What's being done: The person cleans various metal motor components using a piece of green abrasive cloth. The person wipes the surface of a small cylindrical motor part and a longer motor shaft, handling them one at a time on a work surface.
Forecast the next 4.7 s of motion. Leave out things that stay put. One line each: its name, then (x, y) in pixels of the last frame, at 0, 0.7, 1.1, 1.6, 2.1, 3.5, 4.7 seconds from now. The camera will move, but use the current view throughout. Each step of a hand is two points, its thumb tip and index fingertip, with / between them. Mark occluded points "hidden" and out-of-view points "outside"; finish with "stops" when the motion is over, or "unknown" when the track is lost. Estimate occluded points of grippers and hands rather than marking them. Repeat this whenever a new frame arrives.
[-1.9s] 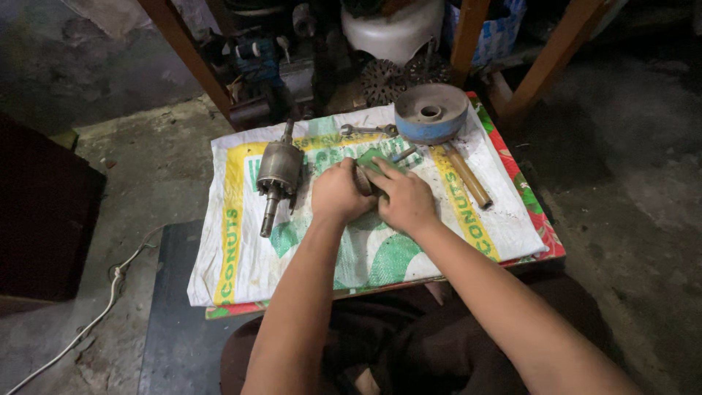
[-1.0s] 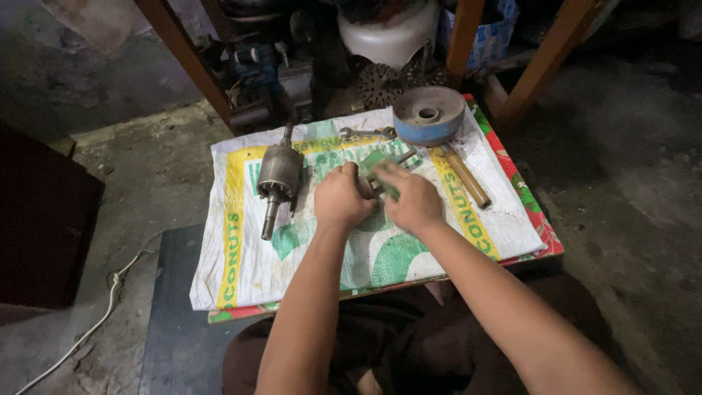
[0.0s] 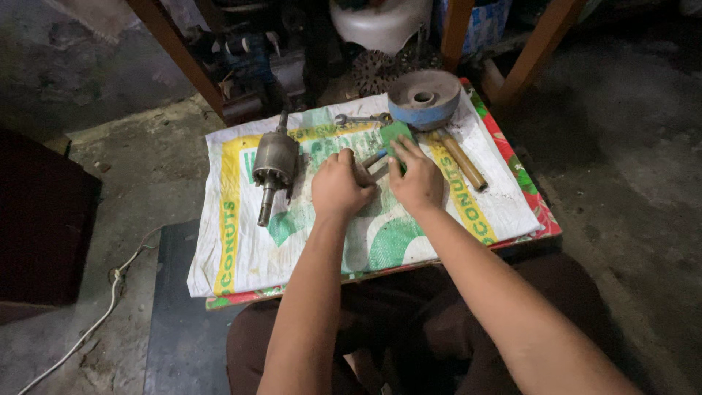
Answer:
green abrasive cloth: (395, 139) (397, 144) (380, 153) (374, 159) (379, 156) (390, 137) (399, 149)
right hand: (392, 159)/(393, 143) (395, 156)/(405, 133) (381, 165)/(385, 140) (373, 172)/(375, 147) (377, 169)/(383, 149) (392, 136)/(395, 129) (402, 144)/(402, 136)

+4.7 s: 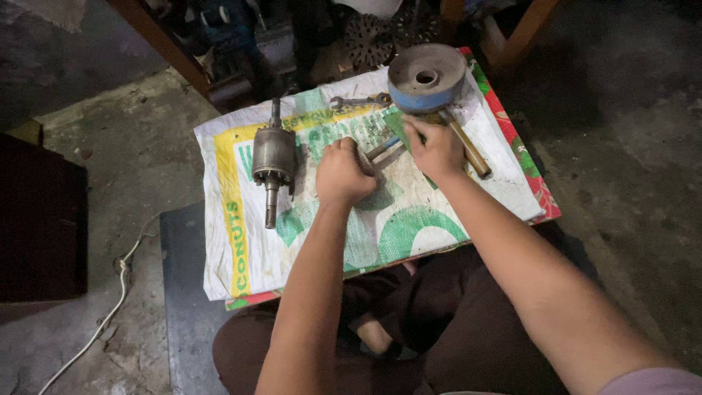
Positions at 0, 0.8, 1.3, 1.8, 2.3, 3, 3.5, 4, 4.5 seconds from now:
green abrasive cloth: (401, 132) (425, 119) (401, 126) (396, 127) (383, 144) (384, 141) (399, 128) (382, 142) (397, 126)
left hand: (367, 173)/(352, 151) (368, 175)/(349, 147) (369, 173)/(352, 149) (367, 172)/(352, 151) (378, 171)/(352, 152) (385, 176)/(360, 157) (383, 177)/(359, 154) (384, 175)/(357, 144) (377, 179)/(355, 158)
right hand: (405, 127)/(404, 117) (432, 120)/(433, 102) (399, 134)/(405, 111) (404, 130)/(407, 113) (383, 168)/(384, 132) (386, 155)/(385, 128) (396, 139)/(405, 115) (386, 157)/(383, 130) (398, 137)/(406, 120)

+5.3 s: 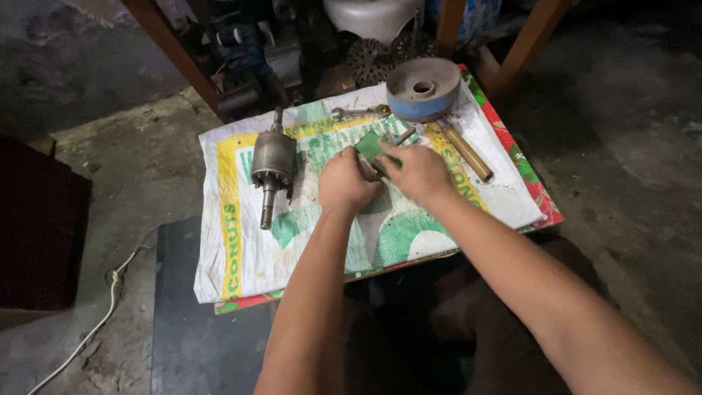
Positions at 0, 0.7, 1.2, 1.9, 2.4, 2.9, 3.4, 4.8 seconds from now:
green abrasive cloth: (374, 150) (374, 148) (383, 152) (388, 150) (390, 154) (381, 144) (379, 145) (388, 135)
right hand: (380, 162)/(380, 143) (388, 158)/(383, 143) (398, 191)/(376, 151) (419, 192)/(381, 145) (421, 192)/(384, 144) (399, 177)/(378, 134) (389, 184)/(377, 133) (409, 172)/(382, 130)

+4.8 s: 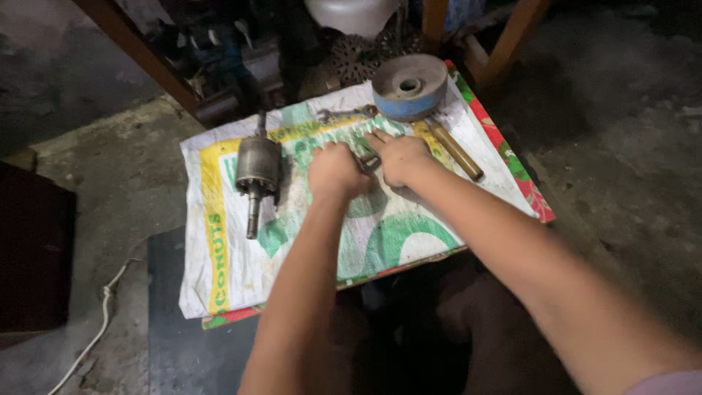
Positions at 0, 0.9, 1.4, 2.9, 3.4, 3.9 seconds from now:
green abrasive cloth: (375, 137) (379, 153) (382, 147) (387, 138) (385, 141) (381, 155)
right hand: (398, 173)/(369, 132) (407, 189)/(375, 143) (407, 179)/(376, 139) (386, 151)/(378, 136) (390, 162)/(374, 139) (398, 178)/(369, 141)

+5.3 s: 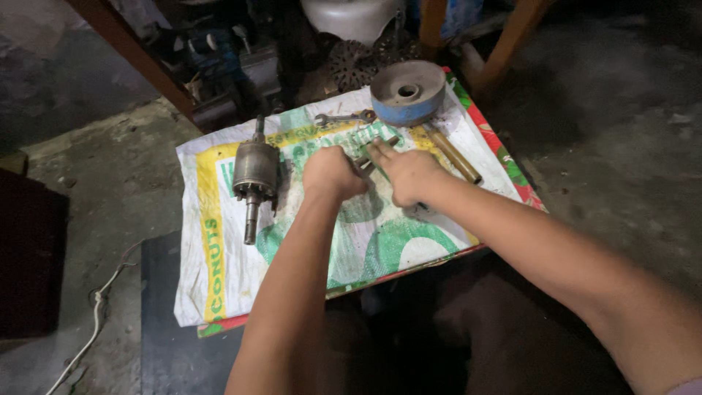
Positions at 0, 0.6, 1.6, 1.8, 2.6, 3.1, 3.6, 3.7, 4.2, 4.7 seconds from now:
green abrasive cloth: (375, 149) (388, 160) (401, 146) (397, 146) (410, 143) (406, 137) (407, 140) (408, 140) (403, 141) (402, 135)
small rotor with blue-marked shaft: (362, 163) (363, 160) (322, 159) (330, 158) (352, 168) (354, 170) (366, 159) (338, 148) (329, 129) (345, 129)
left hand: (359, 186)/(345, 177) (363, 181)/(351, 177) (339, 166)/(317, 167) (347, 169)/(318, 164) (358, 196)/(328, 160) (366, 192)/(341, 175) (372, 180)/(356, 179) (351, 156)/(337, 165) (341, 117)/(341, 132) (359, 118)/(360, 130)
right hand: (406, 197)/(374, 146) (410, 179)/(380, 160) (398, 156)/(397, 133) (395, 159)/(393, 134) (411, 154)/(408, 133) (410, 156)/(403, 126) (412, 157)/(406, 130) (412, 158)/(407, 130) (407, 160)/(400, 130) (408, 155)/(399, 125)

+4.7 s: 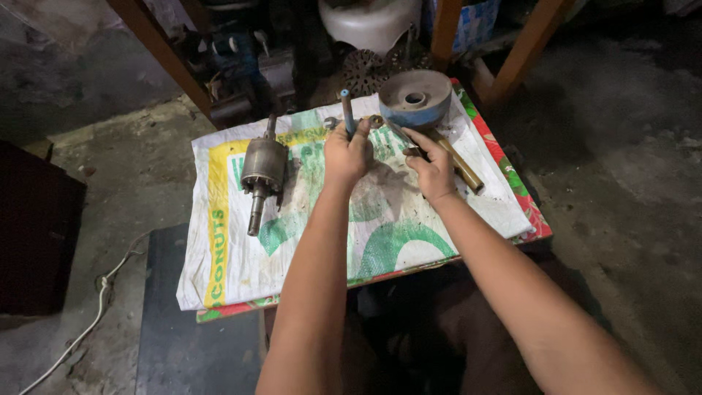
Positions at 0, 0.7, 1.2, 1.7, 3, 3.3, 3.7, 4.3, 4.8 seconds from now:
green abrasive cloth: (406, 140) (326, 79) (351, 142) (328, 141) (333, 78) (330, 80) (335, 73) (425, 117) (404, 143)
small rotor with blue-marked shaft: (352, 132) (351, 132) hidden hidden (359, 119) (357, 119) (353, 119) (341, 122) (353, 129)
left hand: (366, 122)/(367, 134) (360, 135)/(361, 130) (381, 137)/(359, 120) (338, 131)/(356, 120) (383, 120)/(371, 119) (373, 115)/(366, 121) (377, 112)/(372, 113) (357, 130)/(346, 131) (377, 132)/(360, 143)
right hand: (411, 160)/(403, 131) (321, 108)/(316, 65) (347, 67)/(354, 106) (315, 90)/(326, 121) (377, 133)/(340, 77) (351, 133)/(316, 71) (358, 125)/(328, 67) (425, 143)/(431, 89) (403, 157)/(407, 141)

